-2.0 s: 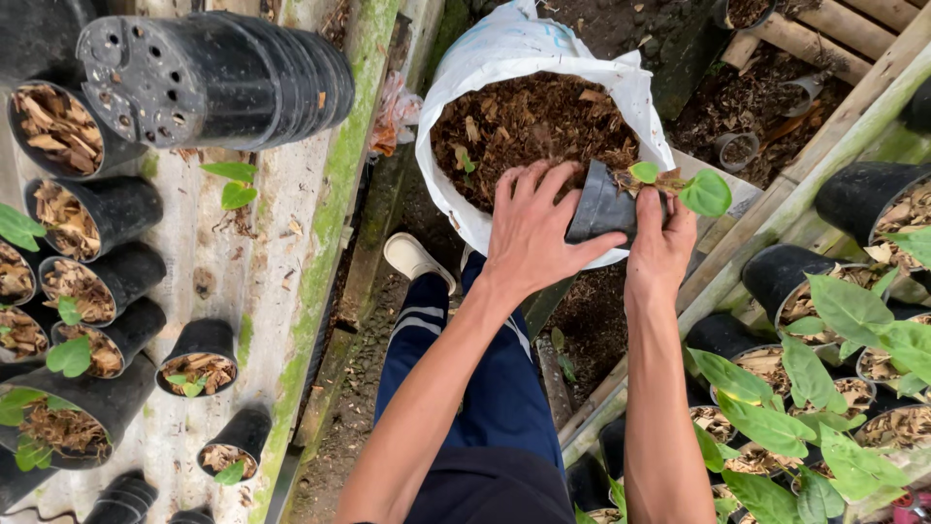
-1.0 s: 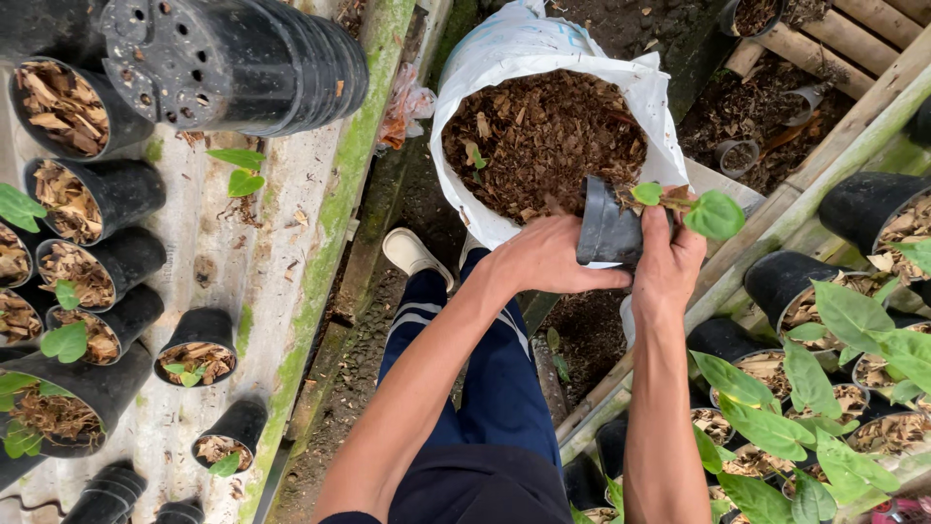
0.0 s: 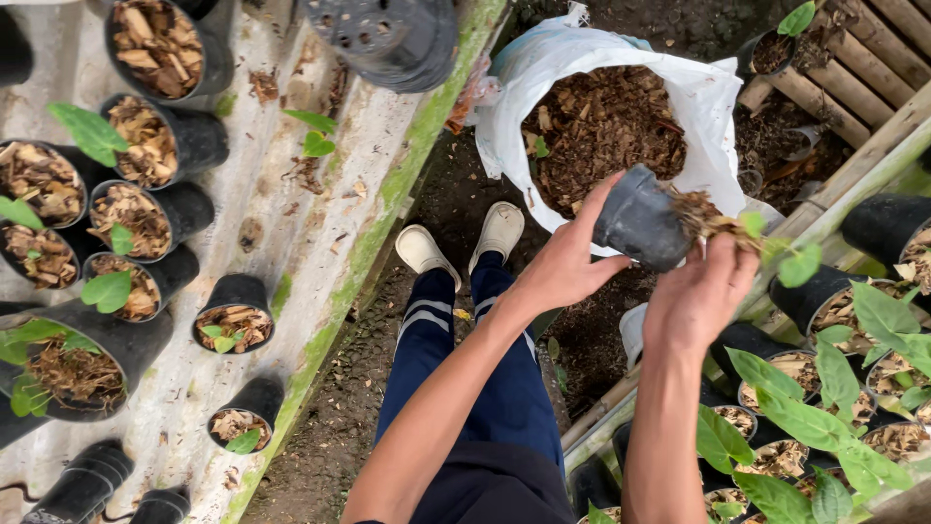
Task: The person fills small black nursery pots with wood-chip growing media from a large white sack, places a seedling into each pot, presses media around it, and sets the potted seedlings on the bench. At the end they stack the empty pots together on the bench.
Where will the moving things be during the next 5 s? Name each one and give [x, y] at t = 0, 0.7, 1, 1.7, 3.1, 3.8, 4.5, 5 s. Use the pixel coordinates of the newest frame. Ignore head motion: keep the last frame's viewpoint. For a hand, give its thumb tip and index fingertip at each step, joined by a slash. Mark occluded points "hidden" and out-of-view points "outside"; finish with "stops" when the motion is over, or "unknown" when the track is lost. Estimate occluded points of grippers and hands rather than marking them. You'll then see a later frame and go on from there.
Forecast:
small black nursery pot: [642, 218] [437, 264] [331, 337] [308, 303] [262, 166] stops
small black nursery pot: [234, 316] [234, 316] [234, 316] [234, 316] [373, 256] [624, 181] [683, 137] [671, 113]
seedling with two round leaves: [759, 242] [527, 245] [333, 228] outside hidden hidden hidden hidden
seedling with three small leaves: [223, 338] [223, 338] [223, 338] [223, 338] [333, 259] [585, 151] [551, 80] [545, 68]
left hand: [631, 262]/[619, 174] [348, 348]/[341, 325] [232, 413]/[208, 385] [196, 379]/[181, 350] [223, 268]/[227, 257] [600, 138]/[595, 128] [598, 44]/[591, 55] [592, 26]/[585, 33]
right hand: [723, 234]/[726, 225] [515, 254]/[517, 246] [315, 252]/[311, 242] [148, 422]/[86, 319] [322, 209]/[330, 172] [685, 154]/[688, 107] [702, 113]/[807, 60] [672, 90]/[730, 29]

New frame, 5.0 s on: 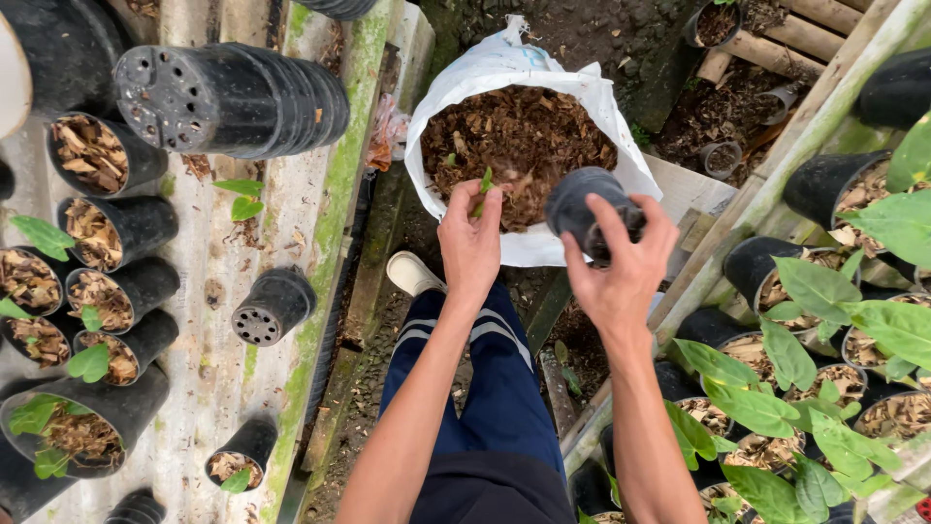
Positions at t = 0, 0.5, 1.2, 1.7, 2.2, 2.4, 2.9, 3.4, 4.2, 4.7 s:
small black nursery pot: [594, 213] [564, 228] [573, 229] [587, 214] [584, 209] [582, 207] [569, 225] [575, 212] [436, 209] [224, 228]
seedling with three small leaves: [483, 189] [533, 190] [619, 190] [637, 180] [638, 180] [637, 185] [624, 193] [598, 201] [622, 260] [510, 277]
left hand: [496, 193]/[495, 192] [536, 210]/[535, 195] [560, 214]/[578, 233] [606, 236]/[587, 216] [606, 242]/[598, 244] [591, 243]/[576, 218] [589, 274]/[582, 247] [544, 255]/[498, 162] [443, 254]/[371, 184] [260, 248]/[161, 232]
right hand: [566, 236]/[593, 199] [551, 227]/[560, 198] [615, 203]/[612, 195] [628, 191]/[625, 187] [625, 191]/[624, 189] [626, 191]/[631, 183] [612, 204]/[611, 204] [600, 202]/[611, 193] [642, 261]/[647, 262] [525, 277]/[529, 269]

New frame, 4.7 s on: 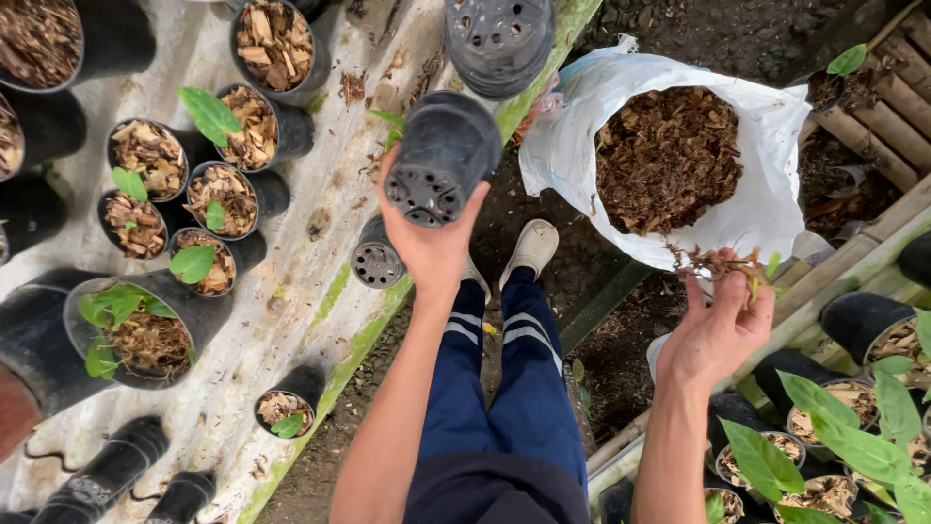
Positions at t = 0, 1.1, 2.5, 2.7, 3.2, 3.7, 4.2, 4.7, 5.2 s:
small black nursery pot: [441, 159] [441, 124] stops
small black nursery pot: [291, 402] [291, 402] [405, 334] [483, 298] [653, 274] [745, 217] [762, 193] [728, 210] [722, 217]
seedling with three small leaves: [745, 271] [340, 373] [120, 347] stops
seedling with one leaf: [288, 425] [288, 425] [384, 351] [463, 309] [646, 261] [685, 132] [759, 135] [790, 153] [779, 170]
left hand: [484, 186]/[400, 145] [340, 382]/[310, 341] [348, 363]/[355, 348] [432, 331]/[431, 307] [631, 275]/[637, 253] [685, 152]/[681, 126] [737, 140]/[738, 125] [746, 182]/[785, 153] [746, 188]/[781, 152]
right hand: [737, 276]/[738, 270] [346, 371]/[336, 360] [406, 320]/[390, 297] [516, 295]/[495, 266] [715, 286]/[682, 247] [750, 230]/[780, 215] [789, 173]/[804, 164] [775, 173]/[784, 162] [765, 185]/[771, 176]

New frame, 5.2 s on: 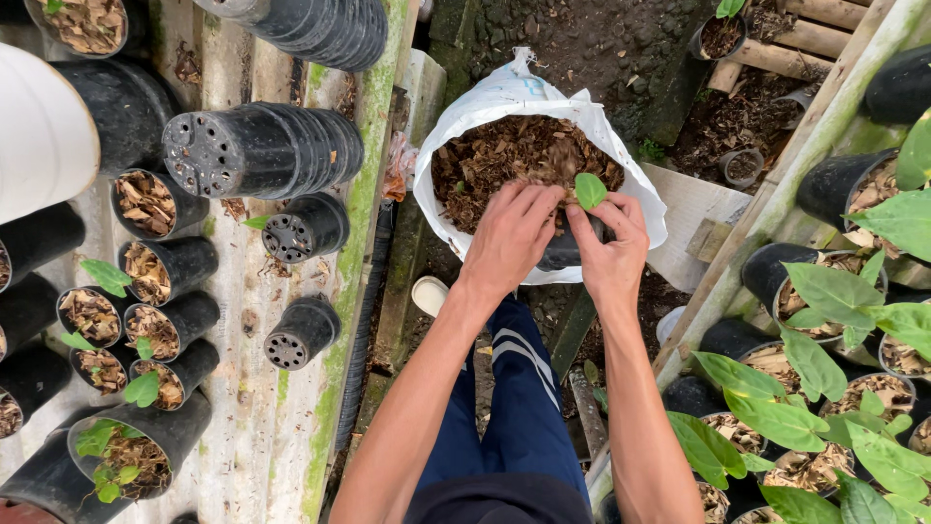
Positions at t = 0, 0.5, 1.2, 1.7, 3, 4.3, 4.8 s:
small black nursery pot: [572, 239] [592, 236] [595, 243] [572, 251] [573, 240] [397, 308] [205, 493]
seedling with one leaf: [588, 191] [615, 201] [628, 202] [614, 205] [618, 197] [509, 262] [257, 362]
left hand: [550, 221]/[559, 187] [512, 214]/[517, 167] [491, 182]/[496, 163] [582, 252]/[589, 252] [586, 280]/[575, 247] [425, 346]/[358, 293] [231, 498]/[183, 503]
right hand: [572, 212]/[578, 200] [606, 213]/[615, 197] [618, 215]/[618, 204] [605, 219]/[603, 217] [611, 211]/[608, 207] [515, 272]/[502, 269] [264, 366]/[260, 368]

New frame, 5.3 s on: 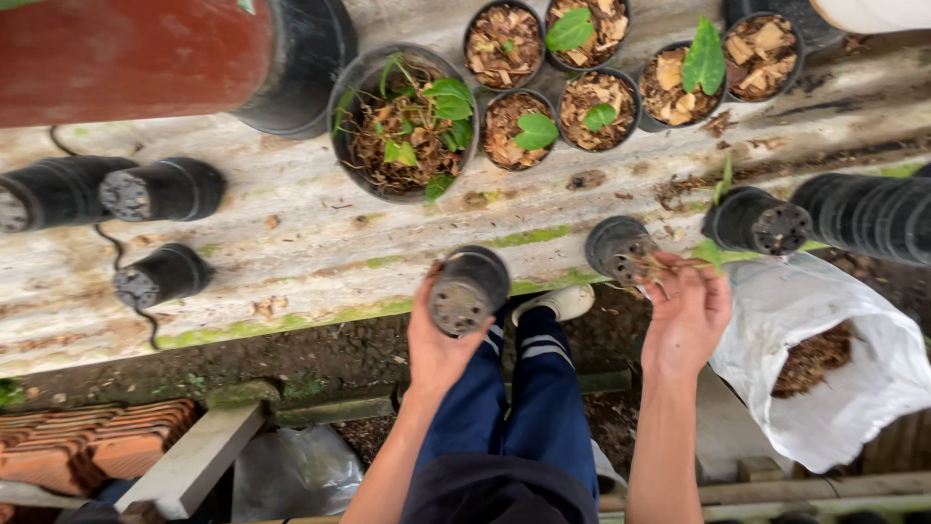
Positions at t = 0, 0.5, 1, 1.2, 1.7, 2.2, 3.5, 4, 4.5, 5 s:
small black nursery pot: [756, 223] [756, 223] [765, 224] [761, 224] [708, 297] [518, 340] [93, 290] [100, 270] [120, 261] [82, 230]
small black nursery pot: [467, 290] [651, 266] [633, 259] [638, 256] [636, 271] hidden hidden hidden hidden hidden
small black nursery pot: [160, 277] [160, 277] [160, 277] [160, 277] [160, 277] [160, 277] [160, 277] [144, 254] [125, 227] [103, 195]
seedling with one leaf: [688, 259] [784, 311] [769, 234] [767, 234] [749, 308] [554, 292] [353, 252] [473, 311] [484, 327] [482, 330]
left hand: [489, 319]/[436, 272] [635, 302]/[632, 234] [621, 291]/[622, 230] [623, 290]/[627, 228] [627, 306]/[618, 245] [520, 390]/[445, 345] [25, 359]/outside [19, 310]/outside [39, 289]/outside outside
right hand: [687, 271]/[685, 265] [801, 309]/[802, 303] [754, 236]/[841, 211] [752, 242]/[828, 214] [713, 339]/[786, 297] [496, 420]/[499, 354] [129, 384]/[139, 324] [297, 378]/[321, 341] [335, 381]/[363, 352] [339, 386]/[371, 357]

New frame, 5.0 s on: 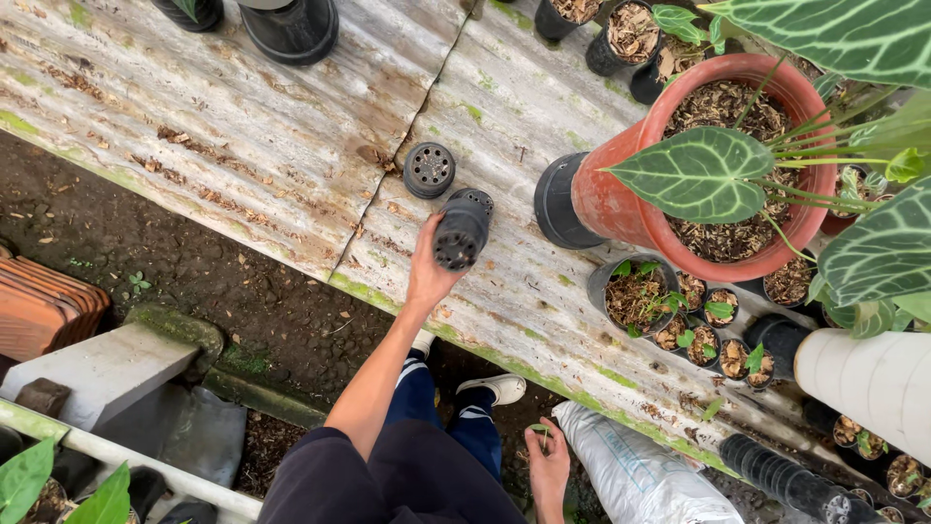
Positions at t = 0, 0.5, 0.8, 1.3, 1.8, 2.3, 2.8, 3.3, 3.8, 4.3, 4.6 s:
small black nursery pot: [457, 243] [472, 211] [471, 210] [461, 209] stops
seedling with one leaf: [540, 431] [534, 443] [530, 451] [577, 492] outside outside outside outside outside [685, 378] hidden
left hand: [479, 258]/[442, 198] [505, 229]/[466, 169] [505, 231]/[476, 171] [497, 303]/[484, 301] [565, 401]/[557, 394] [628, 428]/[614, 419] [579, 413]/[564, 406] [538, 409]/[524, 405] [536, 419]/[528, 414] [635, 371]/[635, 353] [669, 353]/[683, 330]
right hand: [527, 429]/[542, 420] [533, 444]/[547, 434] [540, 456]/[551, 443] [606, 514]/[626, 504] outside outside outside outside outside [704, 402]/[711, 382] [676, 419]/[678, 409]

